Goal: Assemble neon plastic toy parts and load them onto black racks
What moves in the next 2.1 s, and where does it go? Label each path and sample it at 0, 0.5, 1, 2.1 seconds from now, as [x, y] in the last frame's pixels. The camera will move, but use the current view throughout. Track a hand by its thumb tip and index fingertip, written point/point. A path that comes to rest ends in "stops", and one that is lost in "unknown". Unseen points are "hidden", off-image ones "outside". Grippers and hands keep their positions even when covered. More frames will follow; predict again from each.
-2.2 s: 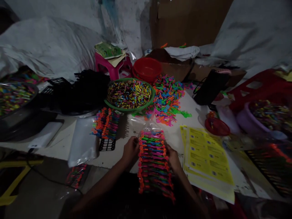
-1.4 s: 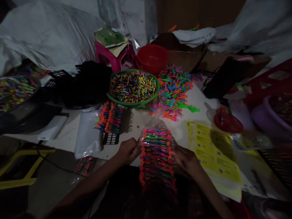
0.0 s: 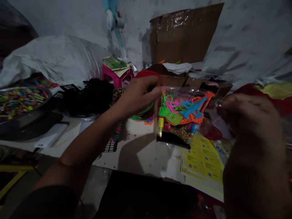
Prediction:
black rack loaded with neon toys: [179, 119] [163, 138] [164, 136] [159, 135]
clear plastic bag: [180, 117] [164, 138] [165, 136] [159, 135]
left hand: [155, 86]/[152, 95] [158, 134]/[159, 130] [173, 159]/[178, 146] [153, 164]/[156, 156]
right hand: [213, 100]/[216, 109] [180, 128]/[185, 133] [182, 130]/[184, 132] [151, 168]/[149, 169]

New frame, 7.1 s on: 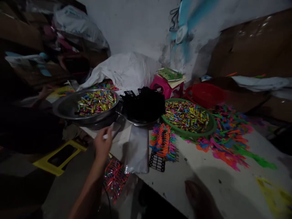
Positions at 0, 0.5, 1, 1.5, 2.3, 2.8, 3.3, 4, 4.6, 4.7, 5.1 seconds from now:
black plastic rack: hidden hidden [228, 188] [218, 181] [206, 157] [197, 157] [210, 163] [207, 160] stops
black plastic rack: hidden hidden [250, 201] [234, 195] [223, 180] [226, 185] [235, 191] [238, 188] stops
yellow label backing strip: hidden hidden hidden hidden hidden hidden hidden hidden outside outside [229, 209]
right hand: [188, 186]/[185, 184] [189, 189]/[184, 184] outside/[258, 202] [260, 212]/[254, 201] outside/[238, 215] [224, 202]/[222, 188] [237, 205]/[238, 194] outside outside outside outside

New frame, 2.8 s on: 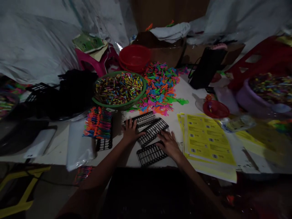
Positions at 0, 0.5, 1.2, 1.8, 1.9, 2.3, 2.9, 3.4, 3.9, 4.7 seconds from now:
black plastic rack: [141, 120] [149, 120] [147, 119] stops
black plastic rack: [154, 154] [153, 151] [164, 144] stops
yellow label backing strip: hidden hidden hidden [167, 140] [159, 147] [155, 146] [152, 136] [159, 138] [150, 156] [152, 163]
yellow sticker label: hidden hidden hidden hidden hidden hidden [137, 133] [147, 133] [138, 148] [140, 153]
yellow sticker label: hidden hidden hidden hidden hidden hidden [153, 135] [160, 137] [151, 156] [150, 167]
yellow sticker label: hidden hidden hidden hidden hidden hidden [168, 139] [173, 143] [165, 166] [169, 172]
left hand: [143, 131]/[135, 120] [148, 132]/[145, 121] [151, 157]/[151, 139] [148, 143]/[152, 137] [142, 149]/[144, 149] [139, 154]/[141, 155] [136, 142]/[131, 127] [140, 133]/[139, 131] [135, 144]/[135, 148] [139, 144]/[140, 150]
right hand: [156, 142]/[156, 134] [162, 140]/[164, 132] [228, 151]/[229, 154] [191, 173]/[180, 168] [178, 170]/[171, 167] [169, 153]/[168, 150] [170, 140]/[169, 138] [177, 138]/[179, 134] [160, 159]/[162, 159] [143, 144]/[142, 136]

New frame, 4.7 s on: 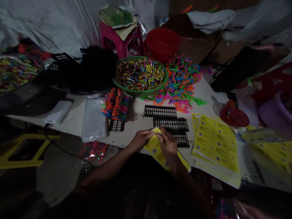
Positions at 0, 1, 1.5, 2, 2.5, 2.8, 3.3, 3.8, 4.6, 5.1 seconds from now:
yellow label backing strip: [164, 153] [161, 151] [165, 160] [167, 156] [167, 157] [167, 157] [167, 157] [168, 158] [164, 154] [160, 156]
yellow sticker label: [153, 141] [149, 142] [176, 124] [170, 124] stops
yellow sticker label: [182, 164] [179, 174] [177, 178] [177, 172] [177, 173] [177, 172] [177, 172] [178, 175] [175, 173] [170, 176]
left hand: [155, 133]/[153, 139] [154, 128]/[151, 135] [158, 129]/[156, 131] [160, 128]/[158, 130] [162, 128]/[160, 129] [161, 127]/[160, 128] [161, 128]/[160, 128] [161, 128]/[160, 129] [159, 125]/[152, 129] [154, 128]/[148, 133]
right hand: [158, 134]/[158, 126] [155, 139]/[153, 139] [184, 120]/[189, 123] [175, 118]/[179, 121] [176, 117]/[178, 120] [177, 117]/[177, 121] [176, 118]/[177, 121] [167, 132]/[163, 126] [164, 140]/[163, 135] [163, 151]/[161, 149]

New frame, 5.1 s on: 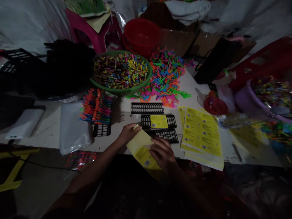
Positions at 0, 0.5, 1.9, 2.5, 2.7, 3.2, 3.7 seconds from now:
black plastic rack: [163, 136] [157, 138] [158, 137] [158, 137] [158, 138] [159, 137] [158, 140]
yellow label backing strip: [150, 156] [159, 173] [159, 173] [159, 173] [159, 172] [161, 177] [155, 170]
yellow sticker label: [147, 157] hidden [158, 136] [158, 137] [158, 137] [158, 136] [158, 140]
yellow sticker label: [161, 175] [176, 191] [173, 189] [173, 190] [173, 188] [177, 193] [177, 183]
left hand: [142, 127]/[137, 133] [144, 142]/[142, 144] [148, 142]/[148, 140] [148, 142]/[148, 141] [148, 143]/[148, 141] [146, 144]/[145, 144] [132, 148]/[132, 152]

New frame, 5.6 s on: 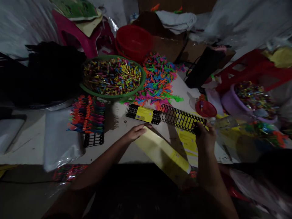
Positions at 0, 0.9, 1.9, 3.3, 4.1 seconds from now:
black plastic rack: [182, 120] [157, 142] [152, 144] stops
yellow label backing strip: [163, 155] [140, 157] [130, 167] [133, 167] [133, 167]
yellow sticker label: [179, 162] [154, 170] [188, 196] [151, 141] [151, 143]
left hand: [148, 129]/[150, 131] [150, 151]/[147, 153] [135, 153]/[134, 154] [139, 154]/[140, 153] [140, 152]/[141, 150]
right hand: [198, 121]/[201, 122] [153, 157]/[151, 151] [196, 167]/[194, 162] [154, 136]/[157, 134] [157, 133]/[157, 134]

